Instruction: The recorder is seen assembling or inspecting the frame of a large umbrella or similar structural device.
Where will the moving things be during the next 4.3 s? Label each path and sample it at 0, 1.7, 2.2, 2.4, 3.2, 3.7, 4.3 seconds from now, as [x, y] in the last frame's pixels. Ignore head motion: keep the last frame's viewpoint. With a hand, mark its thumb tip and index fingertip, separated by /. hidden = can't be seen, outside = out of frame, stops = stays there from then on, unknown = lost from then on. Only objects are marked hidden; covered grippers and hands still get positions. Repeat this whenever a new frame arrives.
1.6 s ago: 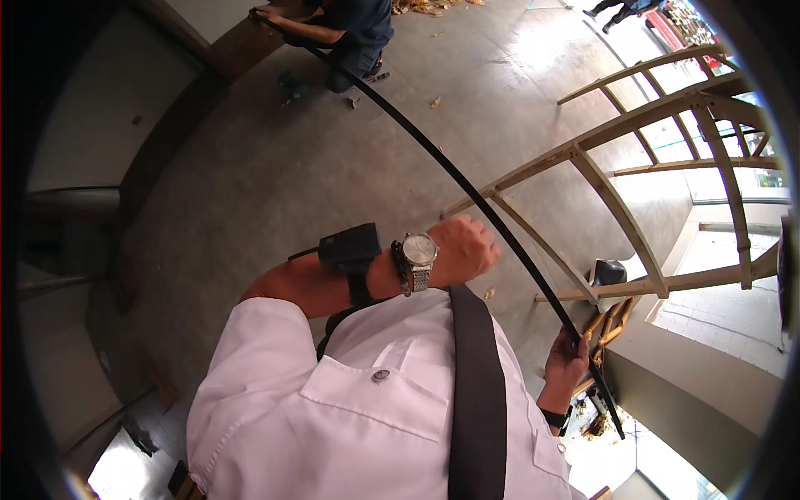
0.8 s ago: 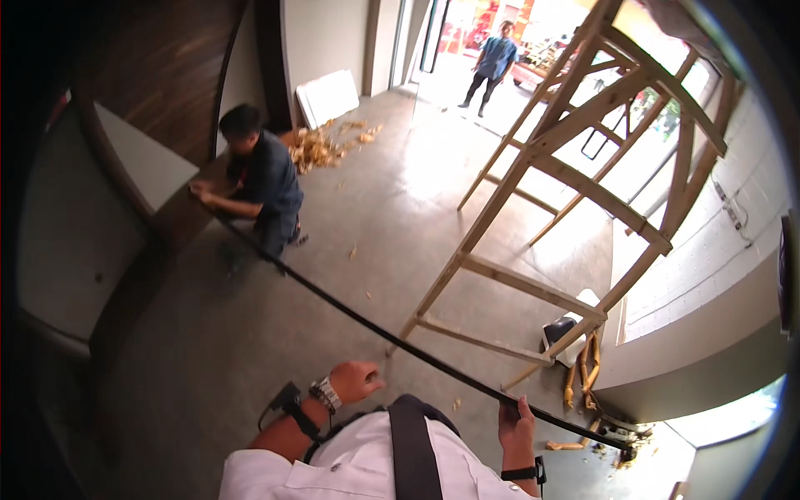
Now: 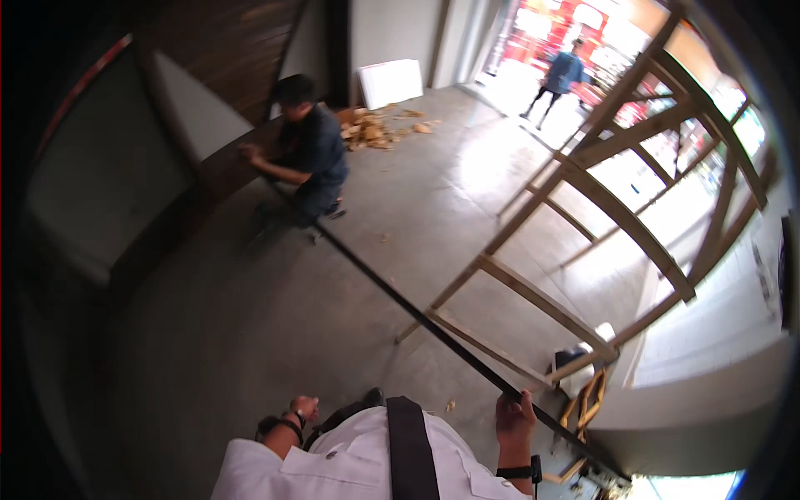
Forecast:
long black metal rail: [419, 317] [390, 296] [404, 302] [406, 304] [407, 312] [430, 327] [466, 345]
left hand: [317, 399]/[317, 407] [298, 492]/[303, 496] [292, 472]/[298, 476] [290, 468]/[295, 473] [296, 463]/[300, 467] [303, 462]/[300, 470] [325, 412]/[318, 419]
right hand: [531, 396]/[524, 394] [526, 386]/[507, 379] [530, 390]/[512, 382] [529, 388]/[512, 380] [526, 390]/[512, 384] [522, 384]/[514, 384] [519, 369]/[516, 371]

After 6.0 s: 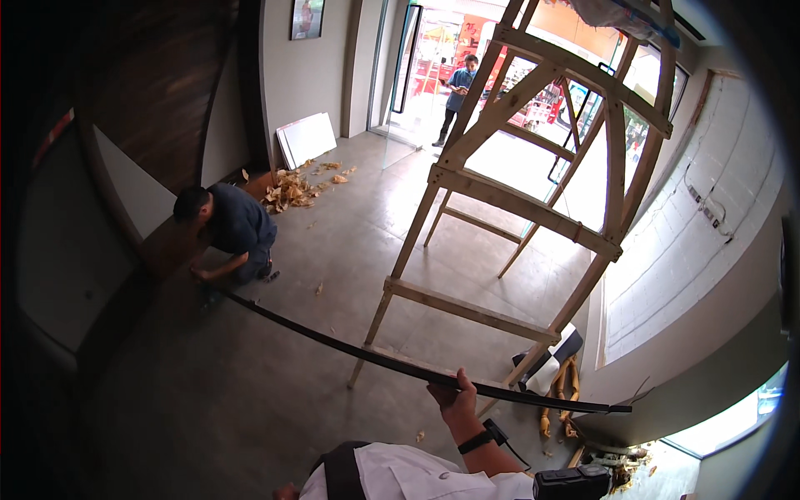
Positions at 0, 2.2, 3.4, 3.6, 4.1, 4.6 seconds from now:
long black metal rail: [394, 365] [340, 351] [305, 371] [317, 392] [340, 403] [351, 389]
left hand: [294, 480]/[298, 486] [268, 433]/[274, 441] [302, 359]/[308, 365] [293, 364]/[299, 369] [288, 360]/[293, 365] [286, 353]/[293, 357]
right hand: [463, 369]/[451, 375] [496, 378]/[476, 379] [484, 456]/[471, 451] [471, 458]/[460, 459] [466, 451]/[457, 454] [477, 416]/[469, 419]

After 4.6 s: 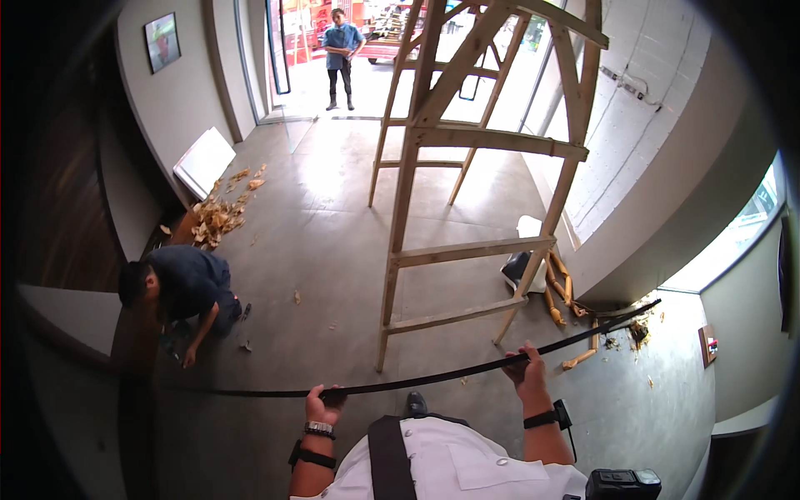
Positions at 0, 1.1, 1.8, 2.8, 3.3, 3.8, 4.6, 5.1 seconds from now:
long black metal rail: [406, 382] [340, 387] [346, 422] [393, 423] [408, 431] [398, 426] [380, 439] [379, 439]
left hand: [320, 385]/[329, 385] [322, 383]/[329, 384] [361, 413]/[367, 415] [401, 414]/[404, 418] [407, 420]/[408, 426] [388, 415]/[388, 421] [365, 423]/[367, 430] [364, 423]/[366, 431]
right hand: [529, 344]/[523, 350] [539, 320]/[528, 328] [553, 395]/[537, 400] [574, 404]/[564, 408] [579, 406]/[566, 406] [568, 414]/[556, 415] [549, 437]/[539, 436] [549, 440]/[541, 437]

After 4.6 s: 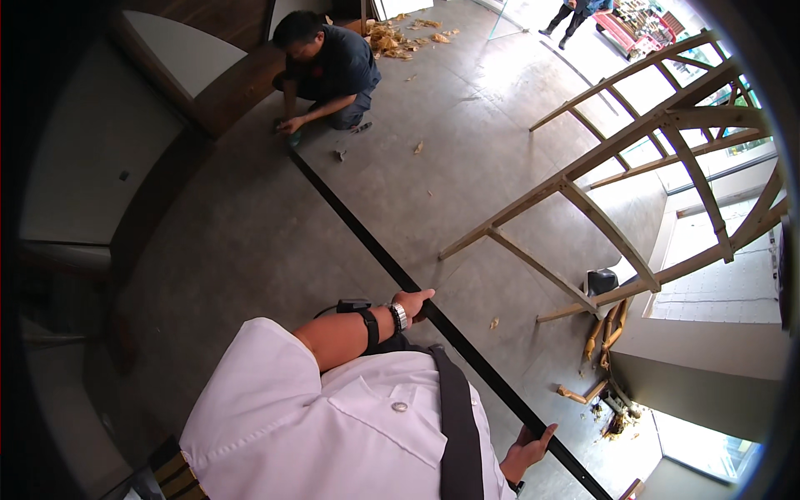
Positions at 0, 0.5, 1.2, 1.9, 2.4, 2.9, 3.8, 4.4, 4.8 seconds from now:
long black metal rail: [435, 315] [433, 314] [433, 310] [426, 296] [426, 300] [431, 304] [423, 298] stops
left hand: [433, 291]/[428, 299] [432, 290]/[427, 299] [434, 288]/[428, 298] [409, 250]/[404, 259] [405, 259]/[405, 265] [361, 288]/[359, 290] [331, 304]/[326, 303] [416, 292]/[412, 289] [444, 368]/[436, 362]
right hand: [558, 426]/[547, 419] [555, 429]/[546, 421] [555, 433]/[545, 423] [555, 435]/[542, 429] [558, 432]/[546, 427] [510, 384]/[503, 380] [475, 361]/[462, 360] [409, 475]/[406, 473] [424, 485]/[422, 482]

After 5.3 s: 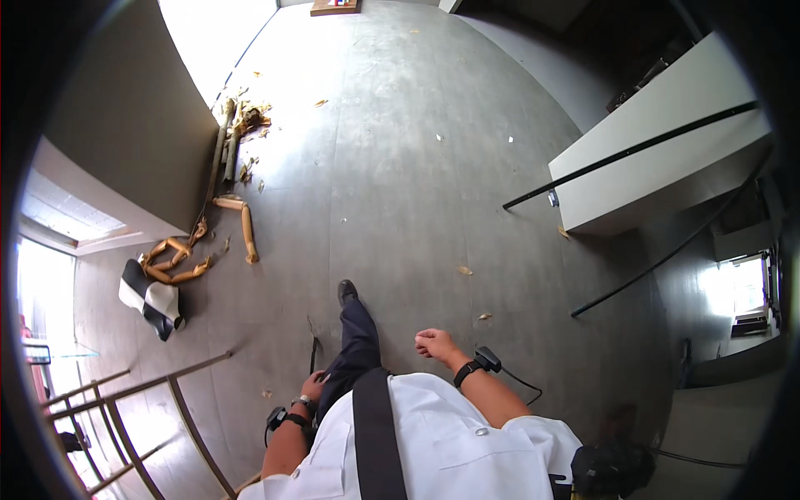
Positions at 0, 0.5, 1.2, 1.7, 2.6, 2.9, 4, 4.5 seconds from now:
left hand: [330, 376]/[325, 371] [325, 285]/[325, 285] [278, 204]/[278, 212] [265, 79]/[265, 80] [289, 46]/[289, 50] [300, 9]/[300, 11] outside outside
right hand: [417, 338]/[416, 337] [456, 287]/[454, 290] [394, 72]/[394, 76] [383, 86]/[384, 89] [370, 5]/[370, 8] [383, 15]/[384, 15] outside outside

